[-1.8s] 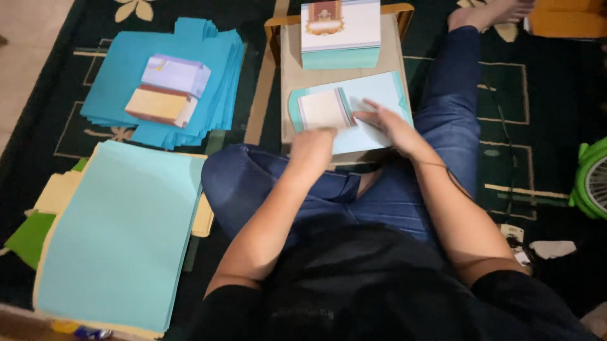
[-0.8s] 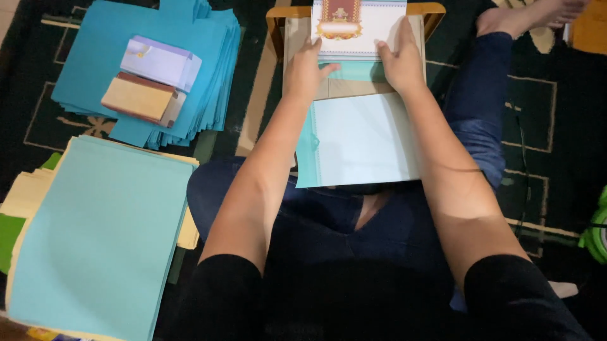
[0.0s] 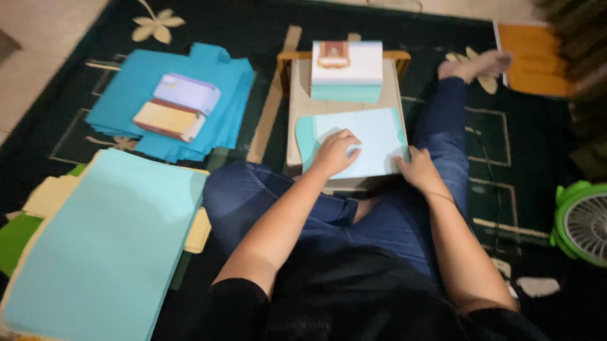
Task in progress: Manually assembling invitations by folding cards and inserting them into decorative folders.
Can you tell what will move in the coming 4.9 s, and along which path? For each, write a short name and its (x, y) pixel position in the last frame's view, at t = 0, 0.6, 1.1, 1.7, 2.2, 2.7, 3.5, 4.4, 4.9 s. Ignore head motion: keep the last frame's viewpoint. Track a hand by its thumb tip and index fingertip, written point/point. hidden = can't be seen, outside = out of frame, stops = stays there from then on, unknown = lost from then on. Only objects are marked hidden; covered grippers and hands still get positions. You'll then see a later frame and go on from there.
white and turquoise invitation card: (355, 142) (339, 144) (332, 141) (336, 149) (337, 149) (337, 149) (346, 155) (335, 155) (336, 154)
left hand: (359, 151)/(360, 145) (344, 127)/(346, 139) (334, 136)/(317, 113) (337, 140)/(337, 125) (335, 138)/(333, 123) (347, 160)/(367, 145) (351, 140)/(340, 142) (342, 154)/(341, 136) (335, 151)/(337, 134)
right hand: (395, 159)/(408, 149) (350, 165)/(351, 140) (356, 164)/(355, 145) (354, 139)/(345, 123) (352, 141)/(344, 126) (380, 149)/(392, 127) (392, 145)/(382, 135) (344, 145)/(346, 125) (339, 150)/(347, 128)

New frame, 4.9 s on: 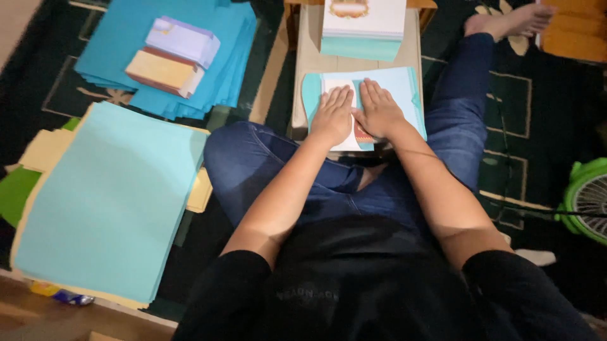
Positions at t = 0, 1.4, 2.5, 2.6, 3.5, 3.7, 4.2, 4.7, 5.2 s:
white and turquoise invitation card: (349, 115) (351, 115) (373, 37) (381, 7) (366, 14) stops
white and turquoise invitation card: (395, 95) (395, 95) (395, 95) (395, 95) (395, 95) (395, 95) (378, 102) (385, 90) (351, 106)
left hand: (348, 111)/(351, 92) (354, 96)/(350, 77) (335, 39)/(335, 34) (344, 8)/(344, 3) (361, 64)/(349, 36) (387, 112)/(384, 88) (388, 79)/(371, 79) (384, 78)/(370, 82) (342, 81)/(329, 46)
right hand: (352, 110)/(362, 86) (363, 111)/(358, 92) (402, 52)/(403, 51) (407, 27)/(411, 18) (414, 56)/(424, 44) (412, 114)/(428, 98) (412, 112)/(400, 103) (422, 115)/(428, 92) (373, 133)/(368, 116)

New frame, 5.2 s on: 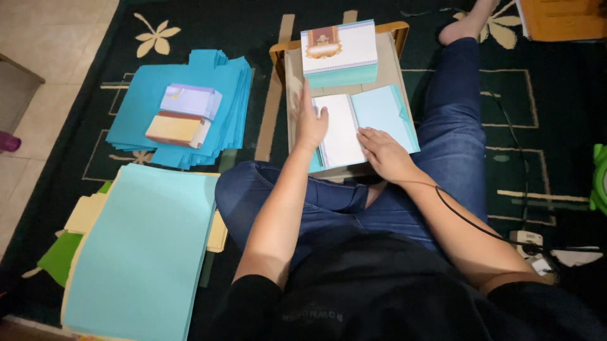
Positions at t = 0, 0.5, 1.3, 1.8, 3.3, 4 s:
white and turquoise invitation card: (337, 130) (342, 131) (337, 135) (350, 124) (348, 133) (347, 133)
left hand: (325, 109)/(307, 82) (339, 122)/(338, 106) (346, 160)/(363, 130) (324, 108)/(322, 102) (349, 127)/(364, 118) (346, 130)/(362, 135)
right hand: (363, 151)/(356, 136) (352, 112)/(343, 96) (403, 121)/(403, 101) (382, 129)/(384, 110) (382, 130)/(377, 128) (387, 133)/(388, 128)

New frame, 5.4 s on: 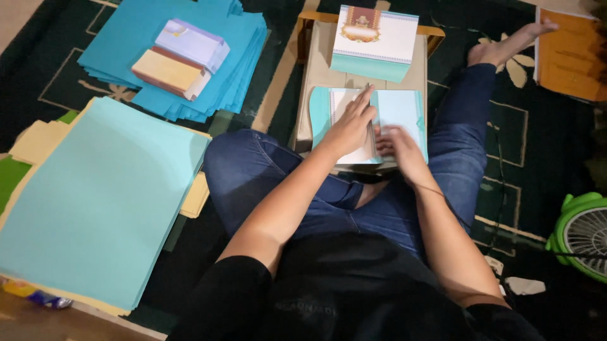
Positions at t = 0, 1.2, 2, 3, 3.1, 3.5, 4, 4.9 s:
white and turquoise invitation card: (352, 125) (355, 125) (390, 32) (375, 32) stops
white and turquoise invitation card: (395, 114) (395, 114) (395, 114) (395, 114) (367, 126) (369, 120) (370, 112) (354, 125)
left hand: (365, 119)/(370, 122) (358, 163)/(367, 141) (360, 44)/(354, 21) (390, 139)/(387, 118) (391, 139)/(387, 118) (383, 108)/(379, 111) (373, 105)/(368, 97) (354, 117)/(356, 100)
right hand: (392, 131)/(382, 125) (389, 133)/(382, 117) (431, 32)/(439, 37) (420, 147)/(431, 139) (419, 148)/(429, 141) (415, 141)/(408, 123) (441, 125)/(423, 119) (370, 119)/(365, 101)

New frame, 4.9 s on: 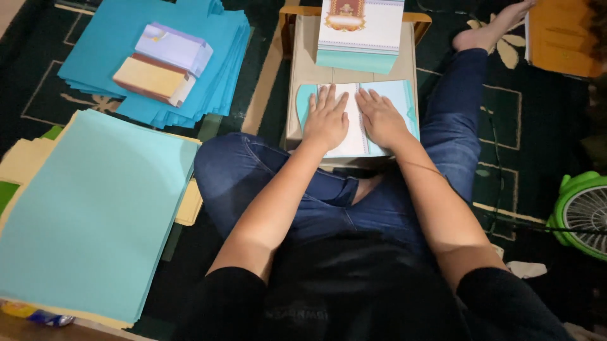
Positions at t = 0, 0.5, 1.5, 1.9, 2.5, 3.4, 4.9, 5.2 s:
white and turquoise invitation card: (347, 120) (347, 121) (364, 128) (366, 130) (335, 140) (344, 137) stops
left hand: (346, 113)/(347, 95) (345, 113)/(345, 95) (351, 116)/(346, 96) (354, 151)/(373, 126) (352, 159)/(355, 118) (343, 123)/(347, 88) (332, 111)/(330, 89) (328, 112)/(325, 93)
right hand: (363, 114)/(357, 95) (365, 117)/(355, 96) (366, 129)/(374, 106) (423, 106)/(412, 98) (422, 105)/(409, 99) (368, 150)/(358, 131) (351, 146)/(352, 118) (353, 154)/(359, 125)

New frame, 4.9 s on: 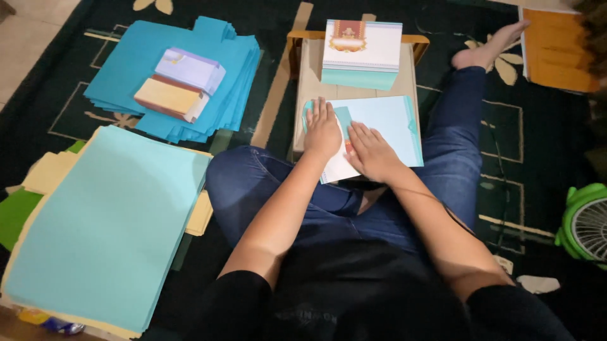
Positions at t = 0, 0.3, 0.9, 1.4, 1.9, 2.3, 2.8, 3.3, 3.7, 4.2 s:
white and turquoise invitation card: (335, 143) (336, 145) (349, 133) (336, 130) (338, 132) (340, 133) (341, 134) (365, 93) (375, 39) (370, 38)
left hand: (330, 124)/(329, 104) (327, 125)/(324, 107) (354, 140)/(367, 144) (349, 133)/(342, 108) (343, 127)/(337, 110) (342, 128)/(335, 111) (350, 174)/(349, 137) (331, 103)/(333, 100) (345, 37)/(335, 20) (340, 47)/(328, 32)
right hand: (348, 156)/(349, 130) (350, 164)/(355, 137) (384, 143)/(385, 141) (368, 144)/(360, 148) (351, 135)/(349, 115) (340, 117)/(338, 97) (378, 115)/(376, 99) (386, 105)/(406, 84) (397, 49)/(406, 34) (405, 61)/(427, 47)

